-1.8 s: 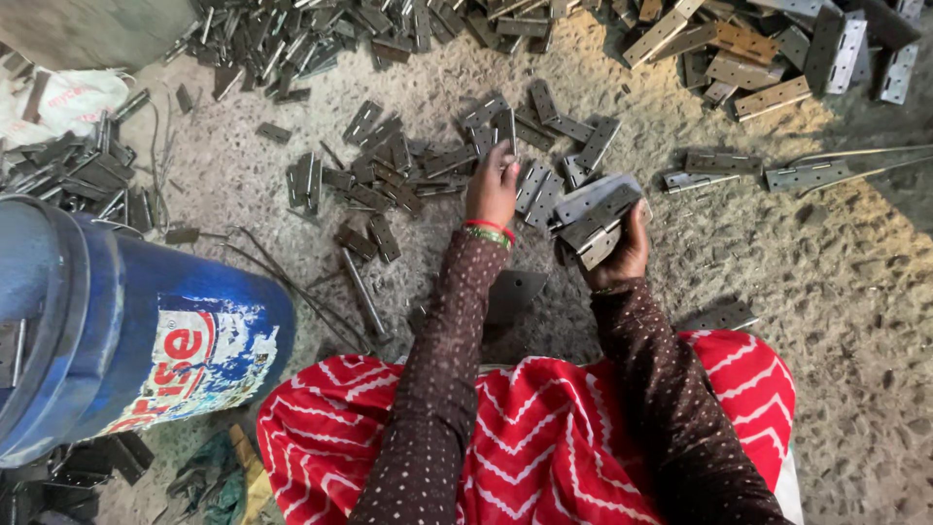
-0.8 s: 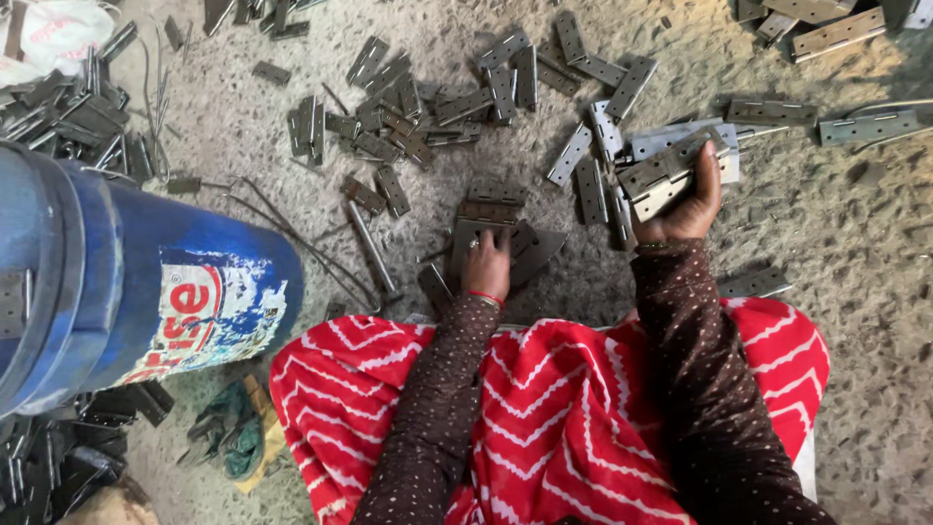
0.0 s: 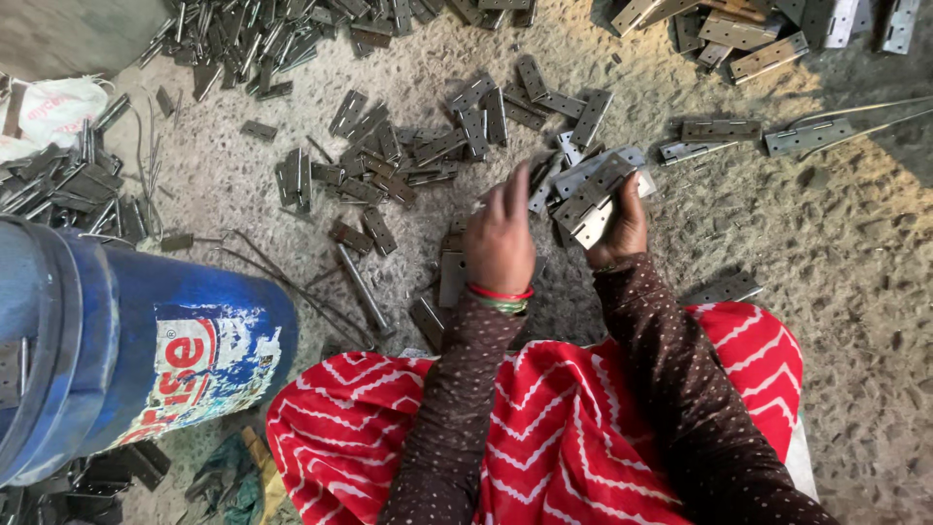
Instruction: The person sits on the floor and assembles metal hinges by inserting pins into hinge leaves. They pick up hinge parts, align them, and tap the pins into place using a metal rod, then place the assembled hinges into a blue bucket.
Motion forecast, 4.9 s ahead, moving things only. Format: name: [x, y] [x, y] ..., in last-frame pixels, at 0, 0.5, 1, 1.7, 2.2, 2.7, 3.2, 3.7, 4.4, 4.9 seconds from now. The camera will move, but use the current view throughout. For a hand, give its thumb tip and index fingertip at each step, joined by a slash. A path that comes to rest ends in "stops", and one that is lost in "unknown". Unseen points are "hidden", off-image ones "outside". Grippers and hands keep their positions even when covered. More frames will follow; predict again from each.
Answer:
stack of steel hinges: [599, 194] [604, 194] [596, 195] [648, 178] [636, 177] [633, 178] [621, 185] [628, 175] [662, 177] [662, 173]
silver hinge: [525, 216] [577, 178] [572, 171] hidden hidden hidden hidden hidden hidden hidden
silver hinge: [544, 182] hidden hidden [546, 175] [530, 164] [502, 222] [511, 241] [610, 165] hidden hidden
left hand: [512, 211]/[514, 170] [581, 199]/[579, 167] [559, 183]/[560, 161] [539, 191]/[531, 179] [521, 180]/[521, 169] [476, 261]/[498, 218] [499, 253]/[492, 231] [613, 191]/[619, 162] [560, 154]/[549, 133] [567, 214]/[551, 194]
right hand: [637, 176]/[610, 165] [608, 185]/[589, 173] [605, 184]/[590, 175] [676, 167]/[666, 159] [664, 165]/[653, 156] [663, 164]/[655, 152] [655, 171]/[632, 155] [640, 184]/[605, 166] [694, 175]/[678, 154] [693, 171]/[682, 156]

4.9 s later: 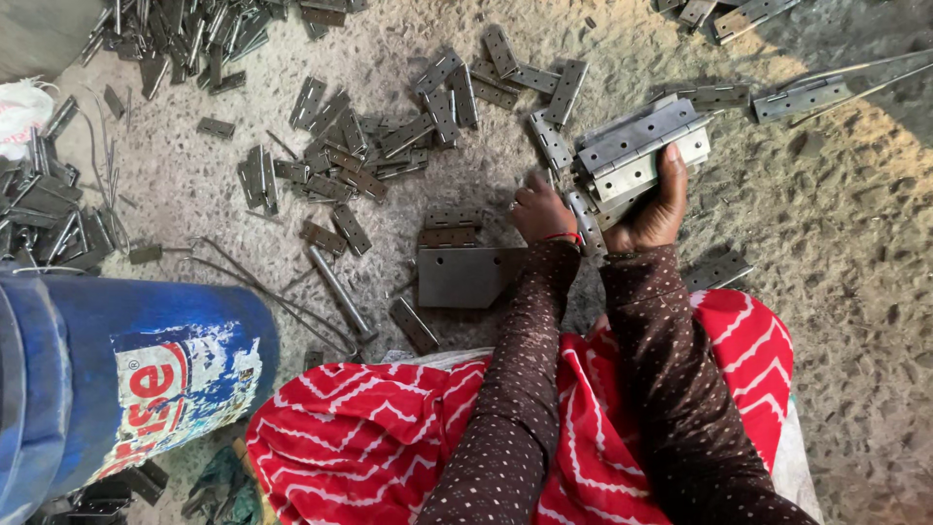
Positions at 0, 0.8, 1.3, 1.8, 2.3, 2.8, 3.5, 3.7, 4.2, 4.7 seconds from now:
stack of steel hinges: [641, 153] [643, 153] [624, 154] [618, 165] [568, 194] [503, 239] [479, 252] [479, 251] [476, 253] [484, 249]
metal rod: [340, 292] [340, 292] [340, 292] [340, 292] [340, 292] [340, 292] [340, 292] [340, 292] [334, 277] [316, 284]
grey steel hinge: [544, 184] [462, 229] [491, 254] [486, 253] [536, 179] hidden hidden hidden hidden hidden
left hand: [547, 194]/[528, 174] [470, 239]/[470, 209] [478, 265]/[479, 233] [478, 260]/[470, 243] [543, 210]/[523, 162] [493, 261]/[463, 206] [475, 276]/[431, 224] [441, 267]/[411, 232] [363, 274]/[358, 276] [404, 308]/[369, 285]
right hand: [675, 151]/[664, 132] [675, 148]/[668, 135] [656, 152]/[644, 131] [648, 156]/[633, 135] [609, 175]/[568, 158] [495, 247]/[500, 214] [476, 284]/[483, 230] [473, 279]/[481, 231] [474, 279]/[482, 232] [479, 275]/[491, 229]

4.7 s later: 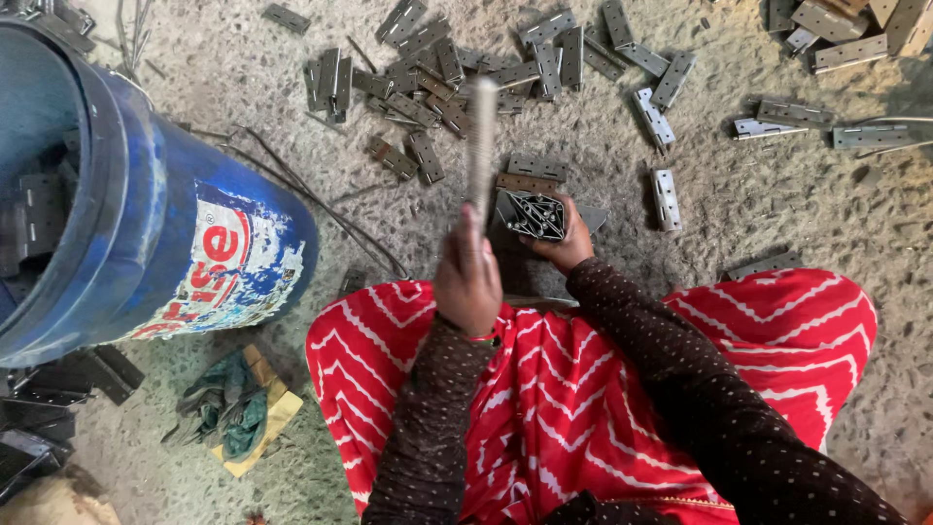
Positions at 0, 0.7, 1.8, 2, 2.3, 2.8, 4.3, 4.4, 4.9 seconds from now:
stack of steel hinges: [535, 216] [536, 216] [538, 218] [537, 218] [538, 212] [537, 211] [12, 23] outside hidden
metal rod: [480, 168] [524, 207] [567, 174] [558, 219] [556, 210] [446, 180] [447, 203] stops
left hand: [488, 239]/[471, 203] [517, 248]/[510, 208] [539, 263]/[539, 231] [541, 261]/[545, 221] [539, 258]/[537, 223] [454, 211]/[447, 193] [441, 171]/[437, 167] [443, 174]/[438, 169] [423, 180]/[398, 166]
right hand: [524, 239]/[547, 199] [527, 241]/[544, 199] [532, 235]/[556, 197] [530, 231]/[555, 195] [530, 235]/[553, 198] [526, 237]/[549, 199] outside outside [539, 195]/[539, 169]

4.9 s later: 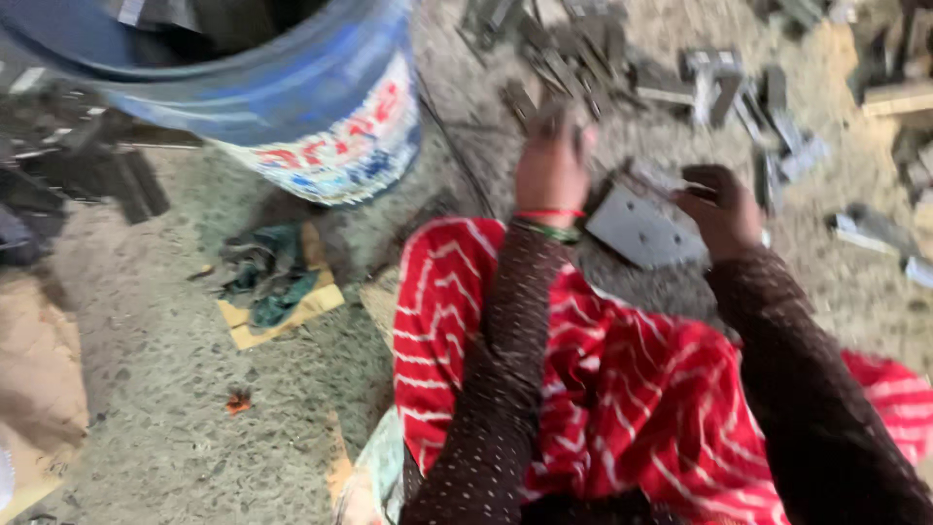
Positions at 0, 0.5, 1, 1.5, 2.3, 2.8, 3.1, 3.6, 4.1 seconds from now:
dark steel hinge: hidden [571, 259] [640, 219] [671, 233] [648, 237] [653, 237] [708, 233] [709, 235] [674, 242]
grey steel hinge: [656, 178] [656, 178] [656, 178] [656, 178] [656, 178] [656, 178] [656, 178] [659, 179] [636, 205]
left hand: [592, 127]/[574, 102] [524, 137]/[516, 109] [604, 173]/[599, 150] [681, 234]/[669, 212] [679, 237]/[677, 220] [685, 223]/[679, 207] [664, 170]/[679, 155] [658, 162]/[672, 156] [625, 207]/[642, 184]
right hand: [676, 194]/[686, 170] [580, 269]/[561, 254] [622, 233]/[638, 202] [658, 258]/[662, 227] [649, 259]/[657, 225] [689, 232]/[652, 221] [749, 221]/[724, 210] [752, 220]/[731, 215] [699, 216]/[681, 218]

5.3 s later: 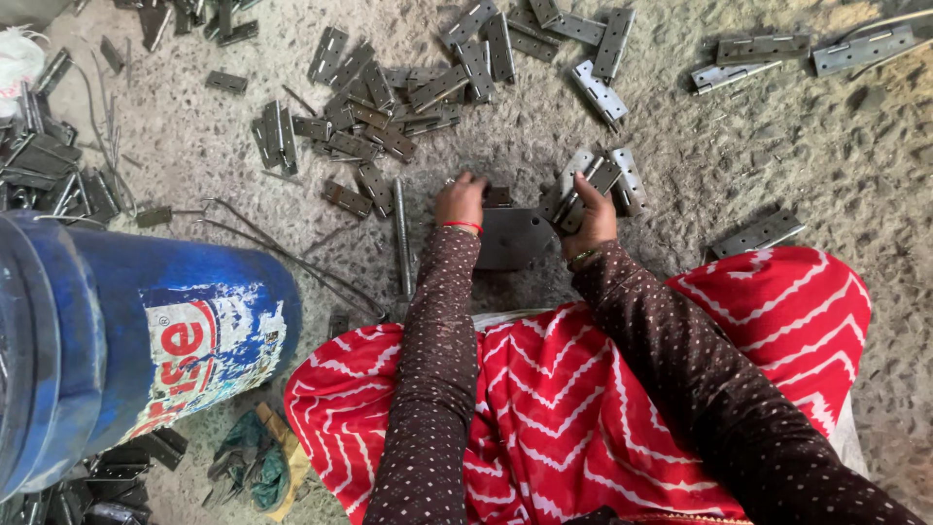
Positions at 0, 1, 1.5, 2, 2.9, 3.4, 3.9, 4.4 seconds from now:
dark steel hinge: [577, 197] [543, 222] [542, 217] [547, 206] hidden hidden hidden hidden
rusty brown hinge: [491, 195] [500, 221] [505, 223] [511, 221] hidden hidden hidden hidden
long grey hinge: [612, 42] [612, 42] [612, 42] [612, 42] [624, 28] [476, 134] [486, 246] [488, 243]
left hand: [479, 186]/[486, 175] [488, 236]/[480, 211] [506, 238]/[495, 209] [484, 224]/[485, 206] [616, 42]/[610, 29] [472, 167]/[460, 127] [485, 263]/[463, 219] [478, 244]/[468, 218]
right hand: [580, 176]/[569, 177] [524, 214]/[525, 209] [518, 213]/[523, 205] [526, 212]/[524, 201] [500, 246]/[502, 238] [523, 223]/[530, 214] [537, 216]/[539, 212] [534, 217]/[538, 213]

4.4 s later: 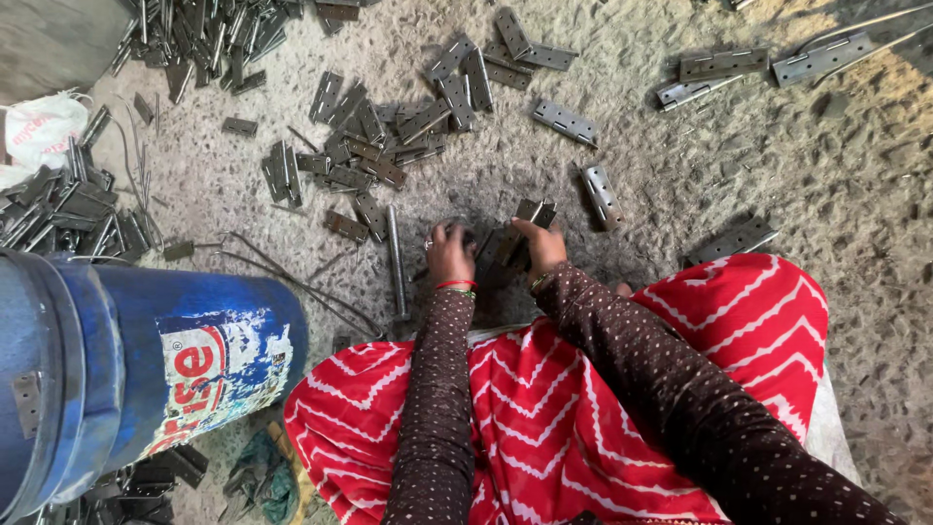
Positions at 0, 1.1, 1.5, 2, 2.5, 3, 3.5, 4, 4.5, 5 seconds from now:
long grey hinge: [478, 248] [557, 205] [563, 197] [558, 198] [529, 214] hidden hidden hidden hidden hidden
shiny silver hinge: [564, 122] [564, 122] [576, 124] [447, 157] [468, 234] [487, 222] [466, 234] [475, 224] [537, 199] [540, 193]
left hand: [471, 250]/[461, 227] [539, 120]/[556, 100] [567, 123]/[585, 102] [454, 196]/[435, 168] [466, 250]/[459, 236] [491, 243]/[476, 211] [455, 234]/[456, 217] [454, 226]/[454, 210] [509, 10]/[495, 28] [516, 8]/[503, 1]
right hand: [517, 222]/[523, 218] [550, 192]/[549, 193] [556, 190]/[566, 189] [556, 187]/[559, 188] [525, 201]/[532, 201] [490, 224]/[493, 214] [494, 230]/[492, 216] [515, 210]/[492, 210] [535, 190]/[526, 192] [534, 187]/[533, 188]

